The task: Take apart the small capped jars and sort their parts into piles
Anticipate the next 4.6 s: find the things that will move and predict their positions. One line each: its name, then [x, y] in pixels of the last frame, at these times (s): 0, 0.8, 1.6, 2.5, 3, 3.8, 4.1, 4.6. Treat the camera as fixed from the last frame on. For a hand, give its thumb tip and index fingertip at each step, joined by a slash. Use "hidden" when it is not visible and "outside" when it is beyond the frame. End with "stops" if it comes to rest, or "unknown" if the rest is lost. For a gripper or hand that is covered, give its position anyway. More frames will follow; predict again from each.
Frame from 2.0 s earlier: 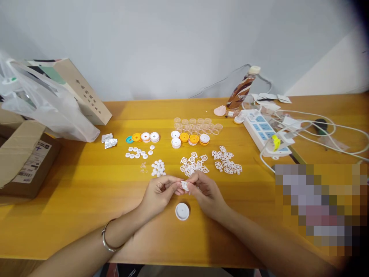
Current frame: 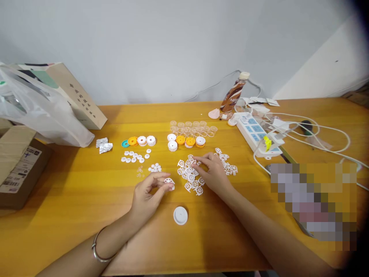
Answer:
white round jar cap: [180, 215] [180, 215] [181, 216] [181, 214] [190, 178] [212, 136] [209, 141] [209, 142]
white plastic lattice piece: [169, 183] [185, 178] [227, 157] hidden hidden hidden hidden hidden
left hand: [169, 184]/[168, 176] [172, 191]/[175, 182] [182, 236]/[188, 202] [180, 223]/[179, 210] [177, 215]/[181, 203] [177, 214]/[184, 204] stops
right hand: [192, 164]/[191, 158] [187, 180]/[184, 178] [227, 158]/[225, 156] [180, 231]/[186, 209] [195, 185]/[192, 176] [212, 141]/[210, 136] [208, 145]/[209, 141] [212, 158]/[211, 148]

